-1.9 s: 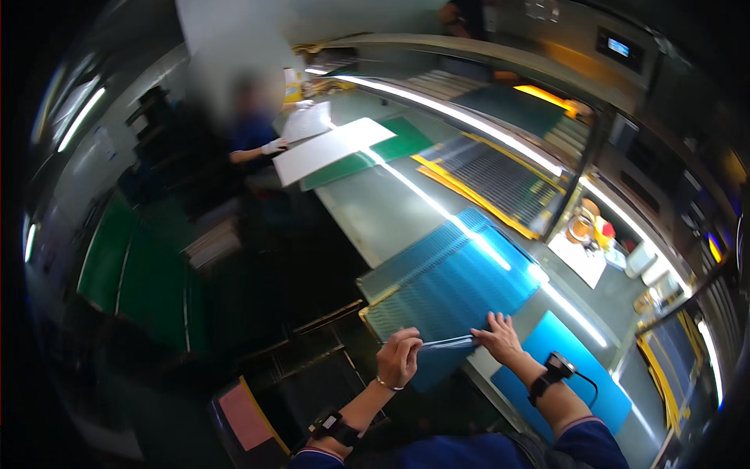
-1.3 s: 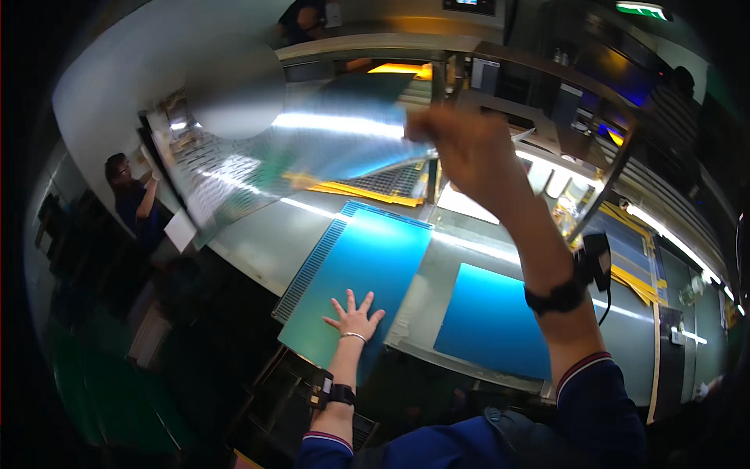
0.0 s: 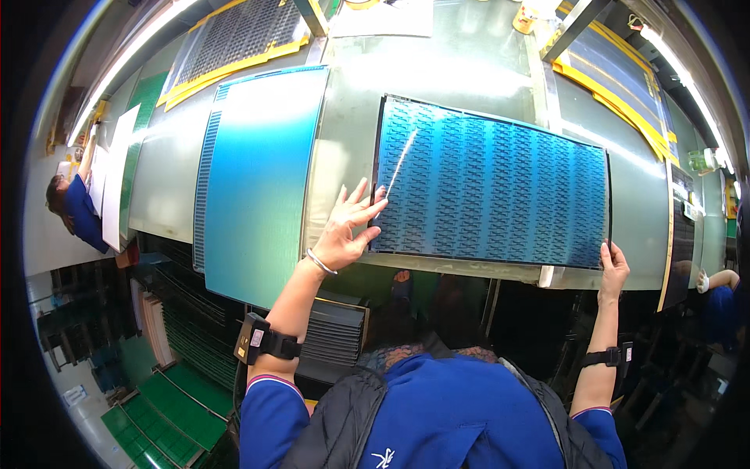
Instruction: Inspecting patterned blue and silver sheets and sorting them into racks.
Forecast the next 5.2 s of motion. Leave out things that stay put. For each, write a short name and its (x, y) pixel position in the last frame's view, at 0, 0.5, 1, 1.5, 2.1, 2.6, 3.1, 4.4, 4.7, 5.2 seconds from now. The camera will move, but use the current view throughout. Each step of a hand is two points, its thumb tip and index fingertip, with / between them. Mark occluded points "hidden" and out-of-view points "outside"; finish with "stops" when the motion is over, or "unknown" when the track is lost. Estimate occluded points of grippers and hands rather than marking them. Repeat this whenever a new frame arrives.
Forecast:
transparent film with wavy black pattern: (495, 190) (494, 188) (494, 188) (498, 193) (492, 194) (498, 187) (506, 195) (499, 191) (499, 219) (509, 237)
blue rectangular panel: (495, 188) (495, 188) (495, 188) (495, 188) (495, 188) (495, 188) (495, 188) (495, 188) (498, 218) (507, 235)
right hand: (605, 247)/(605, 240) (605, 247)/(606, 240) (603, 248)/(604, 241) (596, 191)/(601, 171) (593, 164)/(593, 152) (587, 163)/(593, 150) (589, 180)/(602, 163) (582, 223)/(599, 205) (569, 295)/(584, 275) (589, 302)/(578, 301)

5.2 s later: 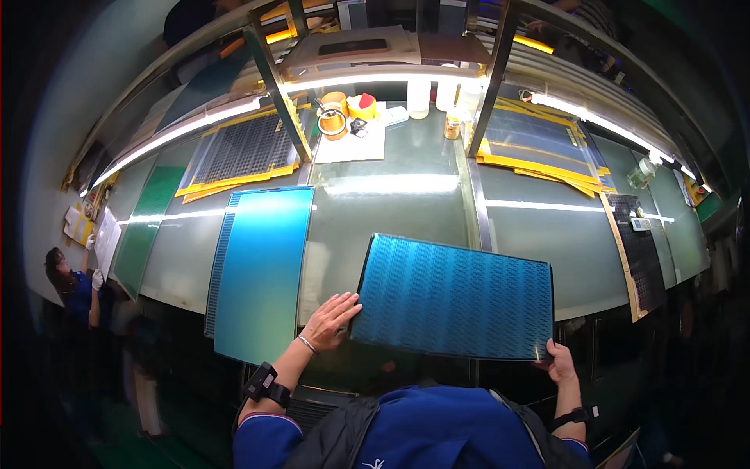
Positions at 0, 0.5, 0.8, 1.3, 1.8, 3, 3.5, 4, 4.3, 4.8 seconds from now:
blue rectangular panel: (457, 299) (453, 254) (444, 261) (473, 254) stops
blue rectangular panel: (264, 272) (264, 272) (265, 274) (236, 280) (312, 284) (383, 316) (582, 451) outside (520, 459) (521, 455)
transparent film with dense black pattern: hidden hidden hidden (223, 289) (308, 288) (341, 283) (391, 254) (385, 254) (382, 261) (368, 280)
left hand: (351, 334)/(362, 303) (363, 275)/(339, 256) (308, 371)/(287, 336) (190, 378)/(191, 365) (341, 394)/(336, 378) (329, 336)/(333, 334) (326, 279)/(324, 278) (352, 291)/(343, 285) (354, 293)/(344, 287) (350, 300)/(339, 293)
right hand: (551, 338)/(541, 341) (532, 291)/(528, 266) (453, 307)/(455, 285) (359, 321)/(355, 314) (345, 328)/(343, 331) (392, 312)/(389, 300) outside outside outside (509, 466)/(514, 465)

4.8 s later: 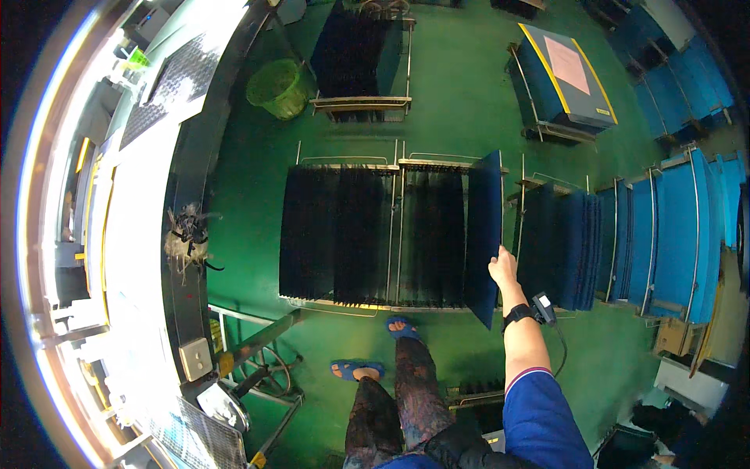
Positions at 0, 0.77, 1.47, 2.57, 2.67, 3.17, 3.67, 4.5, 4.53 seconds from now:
transparent film with dense black pattern: (199, 434) (196, 438) outside (168, 393) (163, 389) (170, 377) (172, 378) stops
left hand: (210, 455)/(212, 455) (210, 462)/(211, 462) outside (203, 451)/(185, 444) (202, 450)/(187, 442) (213, 450)/(191, 438) (216, 451)/(191, 439) (222, 457)/(196, 441) (223, 458)/(196, 441)
right hand: (495, 260)/(498, 248) (496, 260)/(500, 254) (439, 320)/(442, 309) (163, 309)/(167, 304) (154, 304)/(156, 297) (163, 277)/(163, 268) (164, 280)/(164, 270) (135, 287)/(130, 275) (136, 285)/(131, 274)

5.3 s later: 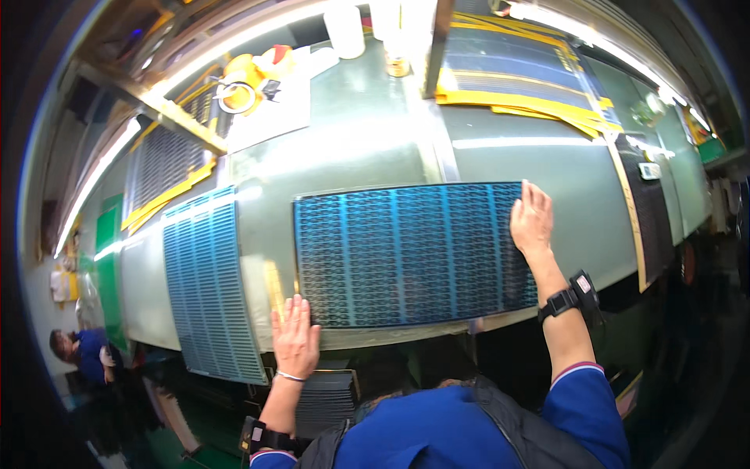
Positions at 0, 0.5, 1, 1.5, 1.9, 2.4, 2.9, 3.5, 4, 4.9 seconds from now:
blue rectangular panel: (412, 256) (412, 256) (412, 256) (412, 256) (415, 256) (416, 293) hidden hidden hidden hidden
transparent film with dense black pattern: (412, 256) (424, 256) (423, 255) (427, 256) (414, 260) (416, 304) hidden hidden hidden hidden
left hand: (315, 328)/(303, 301) (319, 222)/(307, 199) (308, 220)/(298, 199) (322, 221)/(294, 194) (336, 327)/(309, 298) (251, 339)/(243, 328) (268, 353)/(256, 336) (296, 354)/(283, 334) (324, 340)/(305, 322) (409, 428)/(413, 415)
right hand: (518, 202)/(526, 181) (515, 208)/(529, 186) (527, 304)/(544, 259) (512, 210)/(528, 181) (511, 321)/(536, 277) (543, 316)/(534, 315) unknown

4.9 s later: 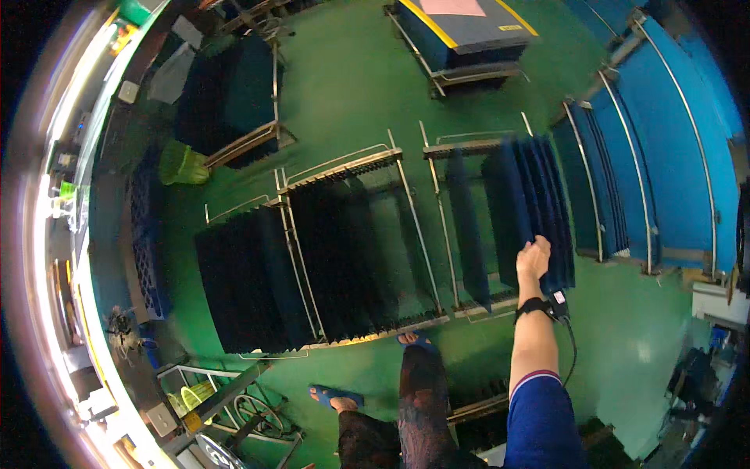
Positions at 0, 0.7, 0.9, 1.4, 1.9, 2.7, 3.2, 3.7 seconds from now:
transparent film with dotted grid pattern: outside outside outside outside outside outside hidden (175, 468)
blue rectangular panel: (519, 211) (468, 317) (82, 290) (154, 433) (157, 442) stops
left hand: outside/(308, 466) outside/(326, 461) outside/(311, 462) outside outside outside outside outside
right hand: (528, 243)/(538, 238) (605, 253)/(611, 262) (88, 361)/(98, 263) (164, 441)/(165, 437) (177, 454)/(179, 453) outside unknown

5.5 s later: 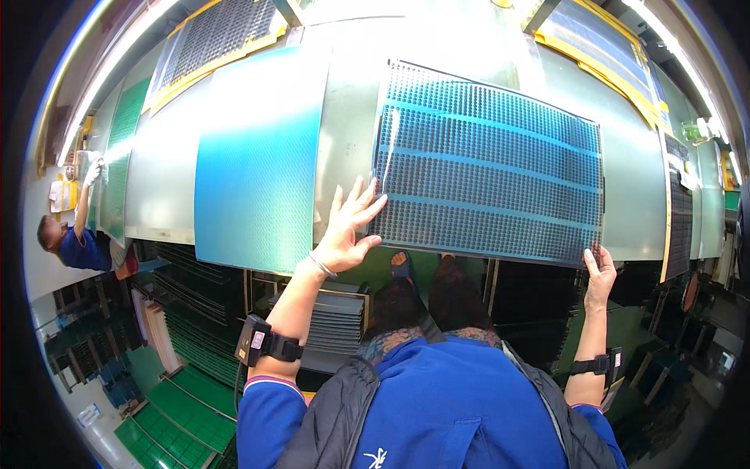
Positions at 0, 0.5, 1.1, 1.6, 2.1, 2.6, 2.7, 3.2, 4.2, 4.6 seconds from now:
transparent film with dotted grid pattern: (490, 168) (499, 176) (487, 175) (492, 171) (477, 174) (484, 174) (478, 174) (478, 175) (495, 174) (526, 151)
blue rectangular panel: (490, 168) (490, 168) (490, 168) (490, 168) (490, 168) (490, 168) (490, 168) (490, 168) (492, 174) (523, 150)
left hand: (380, 241)/(390, 197) (365, 248)/(377, 205) unknown
right hand: (589, 252)/(592, 243) (588, 153)/(591, 135) (585, 137)/(586, 125) (578, 136)/(578, 124) (572, 132)/(585, 120) (565, 180)/(589, 149) (570, 229)/(593, 187) (556, 256)/(574, 207) (570, 264)/(582, 236) (693, 214)/(691, 209)

